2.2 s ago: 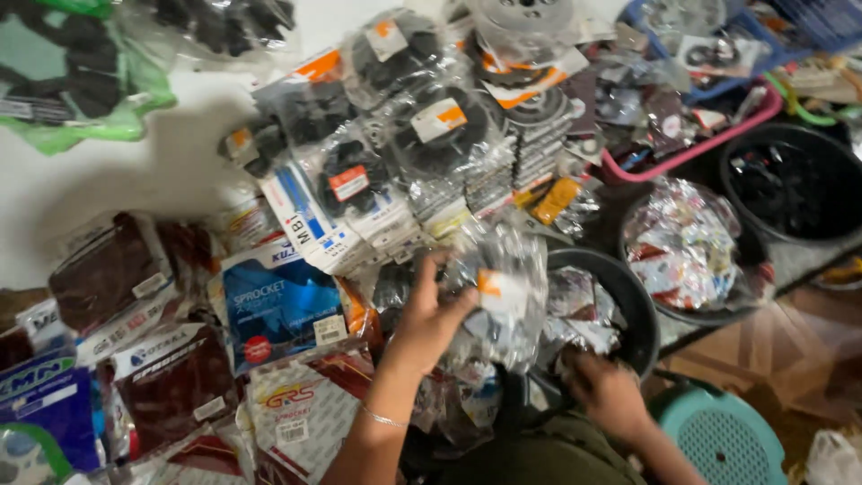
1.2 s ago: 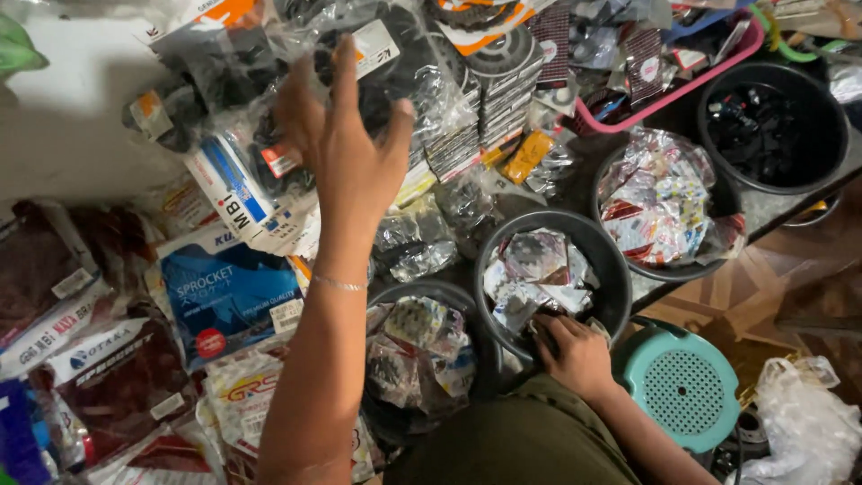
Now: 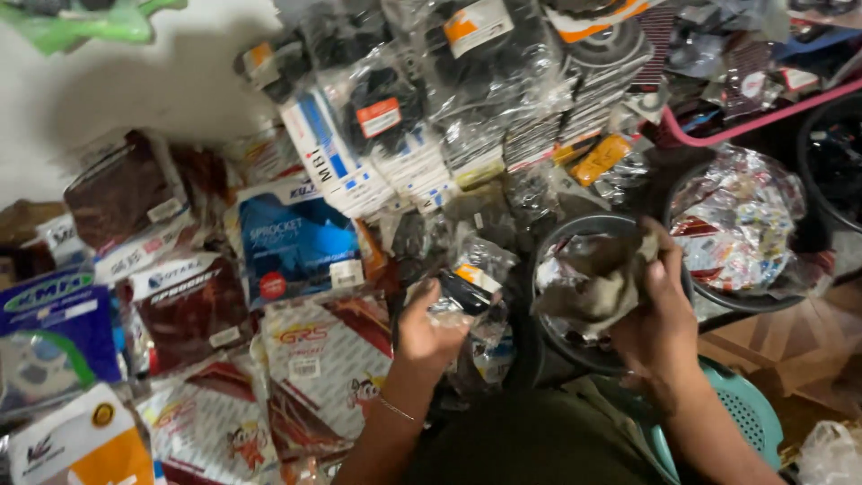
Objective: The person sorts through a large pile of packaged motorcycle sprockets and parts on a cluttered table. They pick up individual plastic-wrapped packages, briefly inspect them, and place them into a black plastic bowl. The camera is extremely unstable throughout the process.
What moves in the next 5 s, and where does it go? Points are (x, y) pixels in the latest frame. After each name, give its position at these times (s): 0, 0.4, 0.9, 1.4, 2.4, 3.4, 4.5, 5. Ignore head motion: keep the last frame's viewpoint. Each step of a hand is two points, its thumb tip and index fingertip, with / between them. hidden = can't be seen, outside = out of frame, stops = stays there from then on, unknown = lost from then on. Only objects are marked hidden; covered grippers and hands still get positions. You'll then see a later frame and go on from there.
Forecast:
grey-brown wiping rag: (599, 283) (466, 329) (522, 296) (542, 326) (541, 329) (601, 305) (541, 323) (540, 318)
small packet of black parts with orange label: (471, 280) (464, 299) (455, 321) (297, 106) (288, 117) stops
packet of black parts with cream stripes: (478, 216) (478, 216) (478, 216) (478, 216) (478, 222) (469, 283) (335, 228) (353, 90)
left hand: (435, 276)/(447, 260) (470, 360)/(475, 322) (425, 333)/(439, 305) (339, 116)/(304, 80) (480, 232)/(439, 209) (445, 310)/(441, 289) (332, 254)/(326, 250) (396, 128)/(383, 75)
right hand: (643, 275)/(635, 238) (467, 342)/(465, 300) (526, 297)/(528, 268) (542, 340)/(545, 316) (543, 343)/(548, 316) (636, 289)/(640, 255) (541, 330)/(533, 303) (541, 332)/(534, 305)

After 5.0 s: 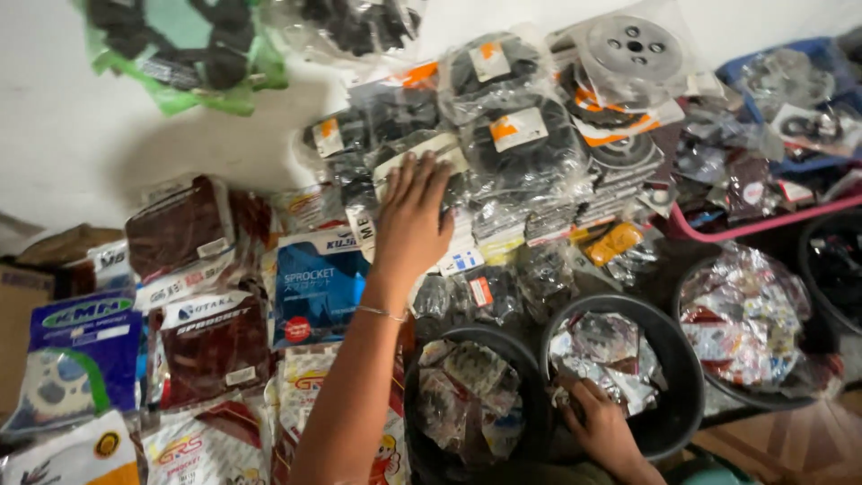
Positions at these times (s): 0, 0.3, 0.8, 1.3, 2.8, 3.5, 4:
grey-brown wiping rag: (566, 393) (567, 395) (576, 420) (578, 415) (533, 388) (588, 348) (573, 407)
packet of black parts with red label: (482, 294) (482, 294) (482, 294) (490, 288) (504, 412) (504, 392) (388, 160)
left hand: (454, 203)/(450, 160) (438, 278)/(446, 265) (472, 314)/(457, 303) (489, 295)/(487, 283) (534, 440)/(524, 420) (498, 422)/(497, 374) (350, 181)/(348, 154)
right hand: (566, 407)/(559, 379) (570, 414)/(570, 389) (579, 436)/(575, 403) (578, 432)/(574, 402) (519, 408)/(519, 353) (574, 360)/(577, 342) (566, 426)/(568, 399)

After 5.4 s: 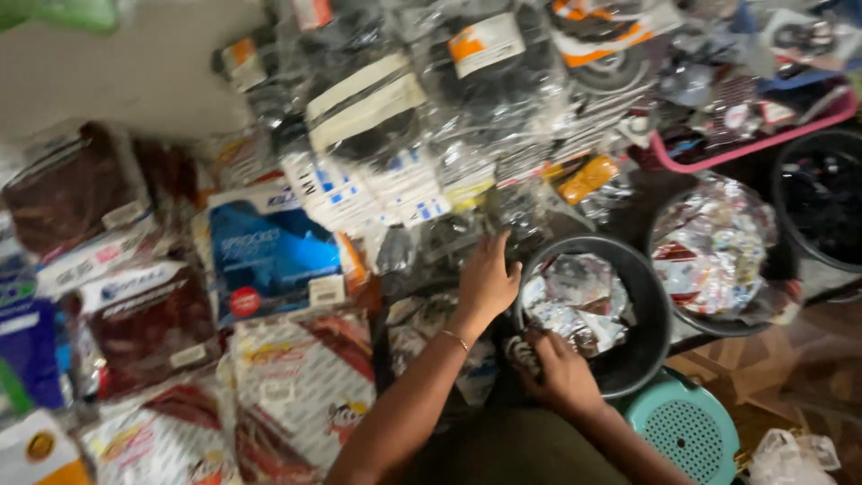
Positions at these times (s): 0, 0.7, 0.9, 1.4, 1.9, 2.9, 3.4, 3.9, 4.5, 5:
grey-brown wiping rag: (523, 353) (527, 346) (533, 343) (549, 342) (484, 364) (489, 360) (522, 334) (565, 316) (553, 304) (531, 346)
large clear bag of black rubber parts: (515, 216) (514, 215) (472, 248) (449, 333) (454, 362) (464, 370) (498, 378) (492, 349) (498, 342) (355, 102)
left hand: (515, 262)/(506, 231) (504, 236)/(504, 204) (452, 255)/(452, 214) (446, 344)/(427, 281) (463, 393)/(467, 337) (492, 377)/(478, 319) (488, 368)/(487, 350) (475, 368)/(485, 327) (512, 399)/(509, 341) (400, 127)/(383, 70)
right hand: (519, 366)/(529, 334) (524, 366)/(531, 333) (529, 359)/(538, 331) (568, 365)/(535, 310) (467, 403)/(452, 340) (481, 391)/(472, 325) (512, 344)/(499, 307) (570, 302)/(551, 275) (535, 324)/(536, 284) (526, 366)/(525, 334)

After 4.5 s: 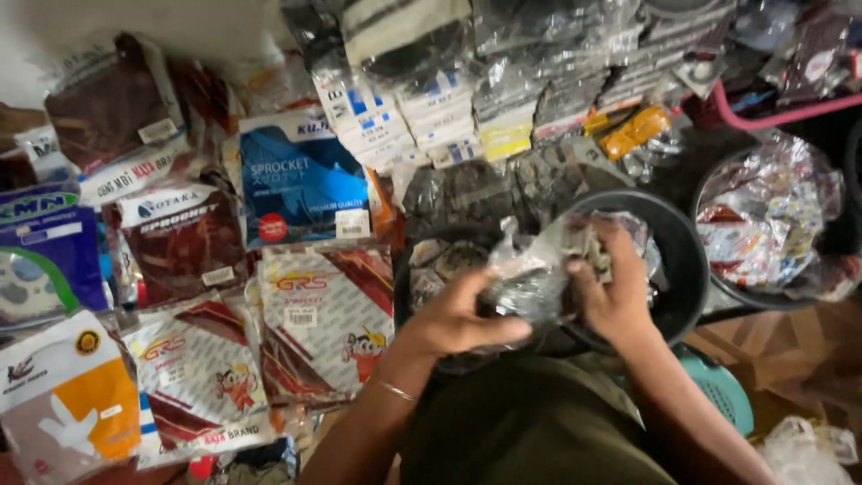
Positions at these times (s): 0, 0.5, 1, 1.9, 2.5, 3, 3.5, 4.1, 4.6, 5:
grey-brown wiping rag: (587, 249) (555, 297) (558, 303) (579, 307) (591, 214) (540, 215) (645, 190) (516, 247) (555, 218) (517, 290)
large clear bag of black rubber parts: (525, 280) (394, 6) outside stops
small clear packet of dark parts: (478, 193) (478, 193) (478, 193) (492, 169) (388, 297) (402, 295) (408, 296) (402, 302) (434, 285) (495, 280)
packet with yellow-orange label: (644, 141) (644, 141) (644, 141) (644, 141) (644, 141) (644, 141) (614, 146) (473, 186) stops
dusty flat packet of grey parts: (559, 175) (559, 175) (559, 175) (559, 175) (532, 179) (480, 192) (479, 193) hidden hidden hidden
left hand: (535, 337)/(537, 282) (442, 39)/outside (440, 178)/(451, 170) (479, 191)/(470, 166) (371, 307)/(364, 295) (389, 311)/(380, 298) (394, 311)/(386, 295) (397, 314)/(390, 289) (412, 308)/(411, 276) (477, 265)/(520, 272)
right hand: (565, 268)/(571, 228) (548, 316)/(550, 285) (550, 321)/(559, 291) (573, 329)/(581, 303) (548, 198)/(558, 184) (508, 196)/(512, 169) (646, 154)/(662, 137) (501, 204)/(515, 173) (554, 203)/(568, 154) (520, 318)/(505, 277)

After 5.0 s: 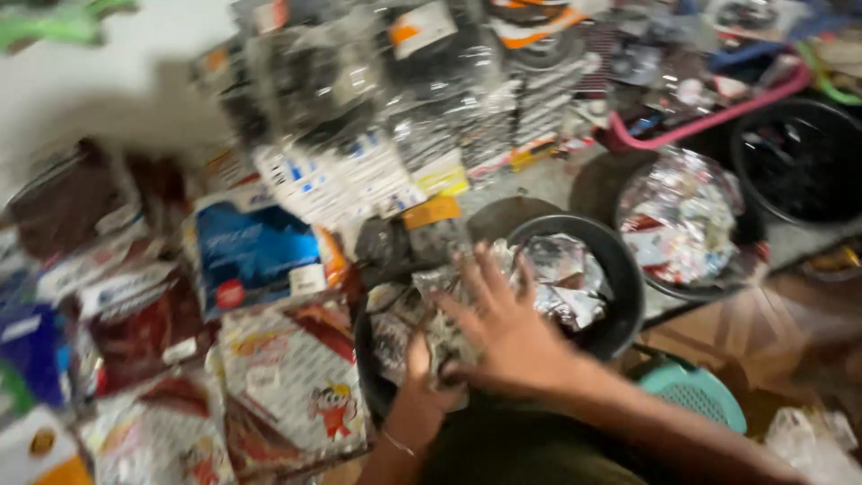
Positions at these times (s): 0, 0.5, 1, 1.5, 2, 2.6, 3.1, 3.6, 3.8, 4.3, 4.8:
large bag of black parts with orange-white label: (431, 54) (431, 54) (431, 54) (431, 54) (431, 54) (431, 54) (431, 54) (439, 70) (424, 55) (461, 359) (447, 338)
grey-brown wiping rag: (465, 323) (470, 303) (494, 296) (538, 187) (512, 210) (490, 208) (518, 279) (542, 293) (579, 262) (484, 264) (483, 257)
small clear packet of dark parts: (442, 317) (449, 327) (450, 322) (483, 234) (489, 217) stops
left hand: (435, 308)/(474, 308) (449, 332)/(467, 322) (442, 327)/(446, 308) (502, 294)/(498, 249) (504, 309)/(497, 272) (458, 286)/(463, 268) (436, 119)/(438, 72) (464, 97)/(476, 24) (452, 106)/outside (425, 321)/(461, 307) (413, 301)/(448, 278)
right hand: (473, 349)/(451, 313) (464, 313)/(462, 274) (503, 309)/(493, 260) (532, 206)/(531, 182) (525, 221)/(512, 190) (500, 218)/(503, 184) (521, 297)/(529, 254) (586, 267)/(555, 252) (680, 239)/(613, 232) (451, 349)/(463, 326) (454, 317)/(437, 267)

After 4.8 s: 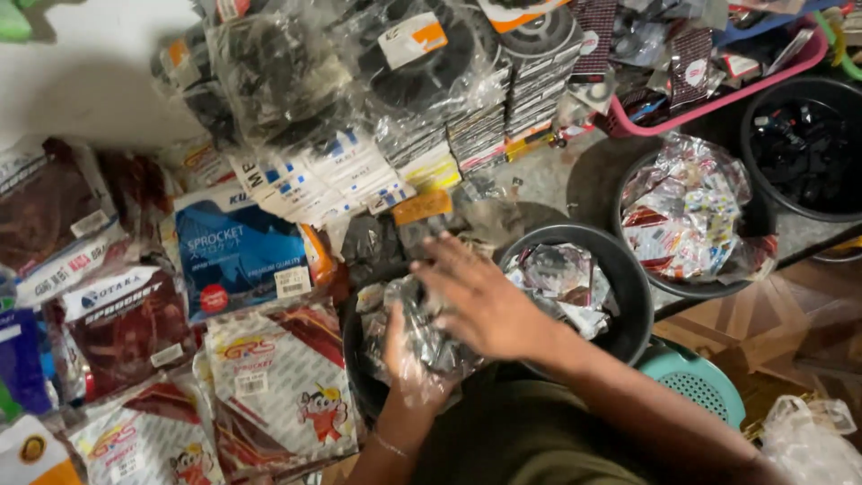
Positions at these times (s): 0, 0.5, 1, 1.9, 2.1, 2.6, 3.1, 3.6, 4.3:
large bag of black parts with orange-white label: (431, 337) (384, 321) (407, 312) (568, 171) (552, 180) (536, 189) stops
grey-brown wiping rag: (465, 256) (534, 168) (577, 145) (571, 242) (562, 284) (575, 287) (577, 297) (575, 296) (440, 317)
large bag of black parts with orange-white label: (418, 57) (418, 57) (418, 57) (418, 57) (418, 57) (418, 57) (421, 61) (408, 38) (426, 289)
left hand: (395, 301)/(431, 275) (345, 301)/(376, 278) (372, 276)/(403, 250) (590, 177)/(588, 135) (556, 202)/(566, 193) (525, 206)/(527, 192) (457, 121)/(455, 28) (420, 77)/outside (425, 321)/(439, 306)
right hand: (435, 322)/(416, 268) (554, 162)/(541, 151) (590, 155)/(589, 163) (569, 294)/(568, 265) (574, 350)/(570, 321) (576, 351)/(581, 328) (561, 342)/(571, 322) (580, 330)/(571, 304) (434, 335)/(421, 292)

